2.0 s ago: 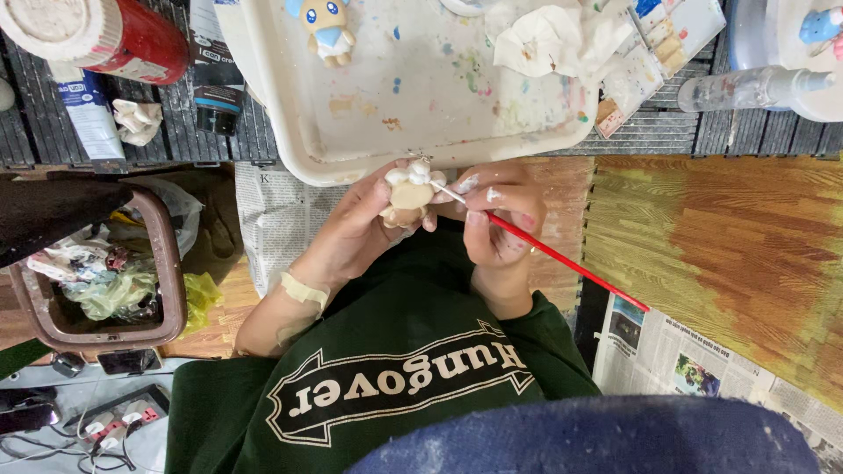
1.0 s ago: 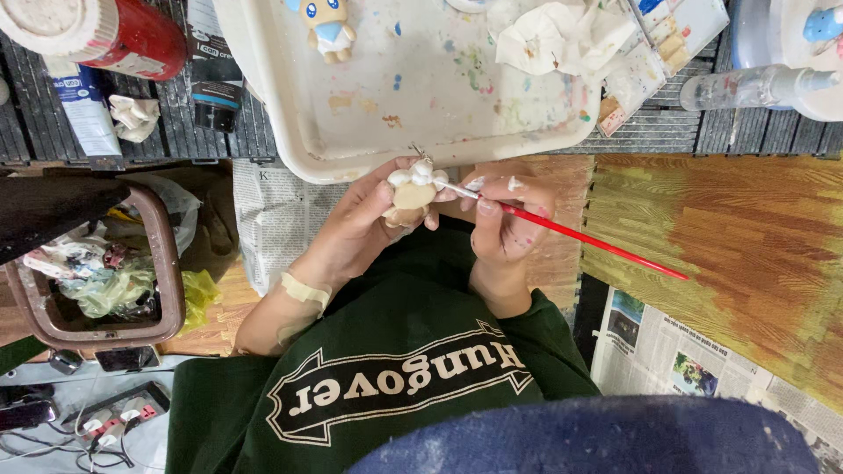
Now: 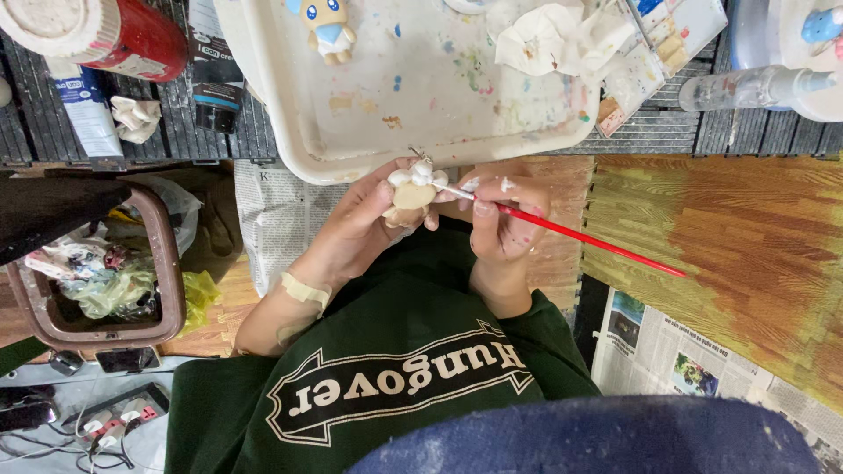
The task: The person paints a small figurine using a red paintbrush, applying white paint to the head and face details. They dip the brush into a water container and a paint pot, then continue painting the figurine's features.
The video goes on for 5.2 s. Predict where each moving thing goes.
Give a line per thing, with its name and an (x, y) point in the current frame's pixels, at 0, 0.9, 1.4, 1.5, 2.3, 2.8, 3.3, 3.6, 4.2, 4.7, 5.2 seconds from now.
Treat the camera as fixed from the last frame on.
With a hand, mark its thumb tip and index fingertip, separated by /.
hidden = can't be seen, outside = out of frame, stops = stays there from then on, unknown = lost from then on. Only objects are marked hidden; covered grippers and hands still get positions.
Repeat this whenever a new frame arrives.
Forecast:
beige figurine with white hair: (414, 194) (418, 197) (415, 198) (416, 198) (414, 198) (408, 187) (379, 161) (377, 162) (378, 157) (382, 156) (385, 155)
red paintbrush: (561, 229) (562, 204) (567, 202) (570, 208) (567, 224) (576, 217) (533, 210) (519, 224) (531, 182) (521, 203) (518, 217)
left hand: (384, 185)/(429, 165) (397, 195)/(433, 172) (392, 197)/(427, 174) (393, 199)/(429, 173) (397, 204)/(426, 171) (422, 219)/(377, 149) (404, 181)/(343, 142) (401, 178)/(350, 137) (401, 175)/(354, 124) (398, 172)/(357, 127) (388, 166)/(363, 145)
right hand: (485, 199)/(504, 185) (487, 188)/(505, 169) (503, 186)/(518, 174) (504, 194)/(517, 183) (491, 197)/(514, 183) (521, 195)/(537, 180) (464, 176)/(493, 165) (446, 179)/(470, 172) (465, 158)/(483, 148) (456, 170)/(479, 156) (453, 170)/(468, 158)

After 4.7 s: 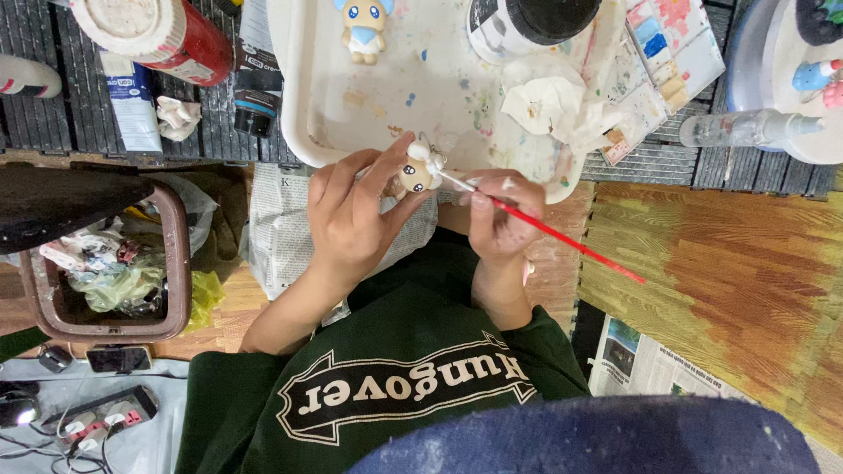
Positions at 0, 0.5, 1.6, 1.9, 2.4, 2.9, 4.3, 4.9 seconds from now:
red paintbrush: (541, 226) (537, 240) (528, 239) (529, 240) (536, 239) (543, 239) (582, 163) (582, 163)
clear spray bottle: (751, 129) (751, 129) (751, 129) (751, 129) (751, 129) (751, 129) (783, 133) (581, 206)
left hand: (426, 189)/(398, 144) (418, 182)/(402, 161) (421, 175)/(404, 162) (420, 176)/(403, 161) (412, 175)/(405, 163) (411, 179)/(408, 165) (422, 196)/(395, 149) (413, 199)/(396, 160)
right hand: (479, 191)/(503, 180) (477, 191)/(493, 181) (477, 190)/(496, 181) (477, 191)/(494, 182) (480, 191)/(497, 181) (481, 190)/(498, 178) (728, 104)/(829, 112) (533, 201)/(559, 169)

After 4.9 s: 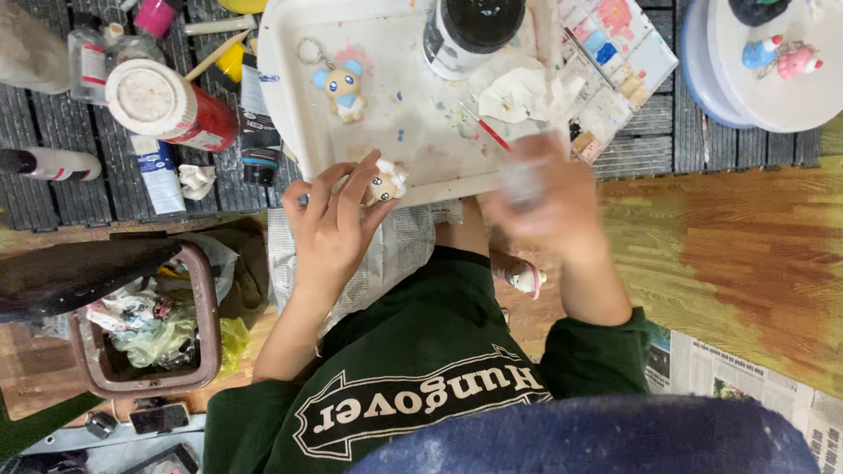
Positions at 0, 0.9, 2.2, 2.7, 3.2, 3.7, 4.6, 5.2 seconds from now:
beige figurine with white hair: (383, 183) (373, 181) (385, 183) (396, 210) (393, 222) (381, 210) (360, 206) (369, 217)
red paintbrush: (493, 133) (493, 133) (493, 133) (493, 133) (493, 133) (493, 133) (493, 133) (512, 122)
clear spray bottle: (524, 178) (447, 178) (441, 201) (473, 211) (446, 223) (651, 194) (683, 143) (683, 143)
left hand: (393, 201)/(367, 165) (382, 195)/(356, 162) (391, 201)/(369, 163) (394, 232)/(379, 176) (374, 213)/(402, 185) (369, 218)/(379, 173) (346, 210)/(357, 170) (348, 225)/(378, 177)
right hand: (500, 190)/(514, 156) (445, 197)/(433, 137) (435, 209)/(419, 168) (451, 218)/(477, 182) (431, 226)/(419, 208) (658, 176)/(751, 188) (624, 176)/(644, 174) (565, 147)/(561, 137)

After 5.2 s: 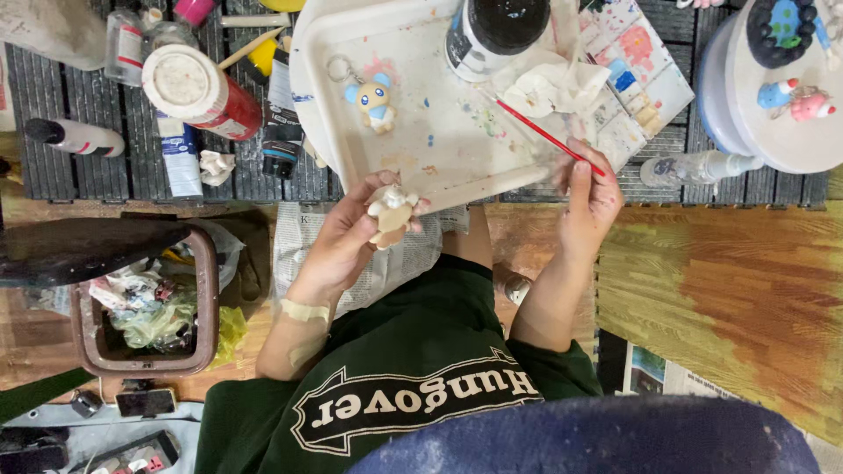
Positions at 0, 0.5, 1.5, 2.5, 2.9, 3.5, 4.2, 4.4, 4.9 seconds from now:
red paintbrush: (540, 130) (529, 127) (486, 206) (501, 212) (502, 211) (523, 205) (489, 246) (481, 245) (470, 257)
left hand: (372, 220)/(401, 178) (383, 227)/(395, 177) (380, 229)/(389, 180) (387, 231)/(393, 180) (390, 231)/(392, 179) (414, 241)/(360, 181) (413, 215)/(367, 178) (410, 215)/(370, 178) (408, 211)/(375, 174)
right hand: (579, 163)/(575, 154) (561, 171)/(554, 156) (508, 204)/(505, 194) (517, 210)/(516, 196) (515, 211)/(521, 196) (544, 210)/(542, 196) (489, 247)/(491, 232) (485, 248)/(488, 230) (471, 251)/(472, 235)

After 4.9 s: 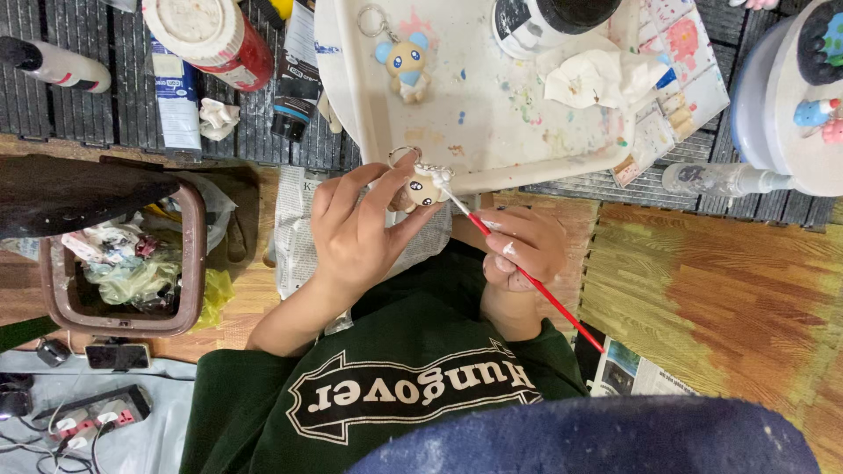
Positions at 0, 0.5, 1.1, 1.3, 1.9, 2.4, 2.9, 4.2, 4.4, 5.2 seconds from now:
red paintbrush: (522, 270) (523, 271) (529, 264) (560, 279) (673, 192) (671, 213) (536, 276) (521, 263) stops
left hand: (432, 200)/(406, 158) (432, 201)/(404, 160) (432, 204)/(409, 160) (434, 206)/(412, 160) (439, 213)/(420, 169) (443, 211)/(422, 164) (436, 209)/(417, 167) stops
right hand: (500, 250)/(500, 233) (505, 255)/(504, 234) (512, 250)/(509, 228) (543, 268)/(535, 241) (663, 176)/(658, 174) (655, 187)/(651, 178) (498, 246)/(505, 230) (486, 230)/(486, 219) (490, 232)/(489, 221) (481, 228)/(484, 218)

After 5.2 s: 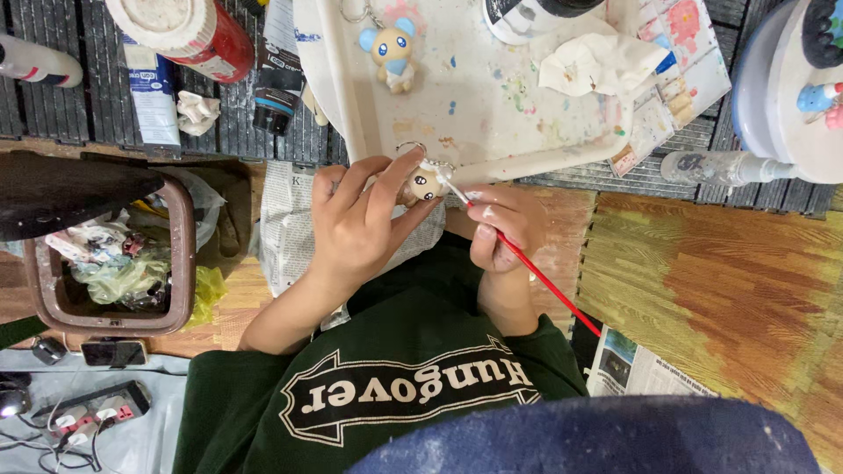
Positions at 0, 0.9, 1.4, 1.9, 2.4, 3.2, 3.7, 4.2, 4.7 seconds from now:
red paintbrush: (522, 257) (544, 250) (543, 250) (539, 252) (535, 251) (545, 250) (543, 241) (596, 224) (539, 242)
right hand: (483, 218)/(485, 207) (503, 213)/(495, 205) (503, 214)/(496, 205) (498, 219)/(494, 207) (497, 219)/(494, 207) (507, 218)/(504, 205) (501, 211)/(495, 202) (577, 200)/(582, 187) (502, 218)/(504, 204)

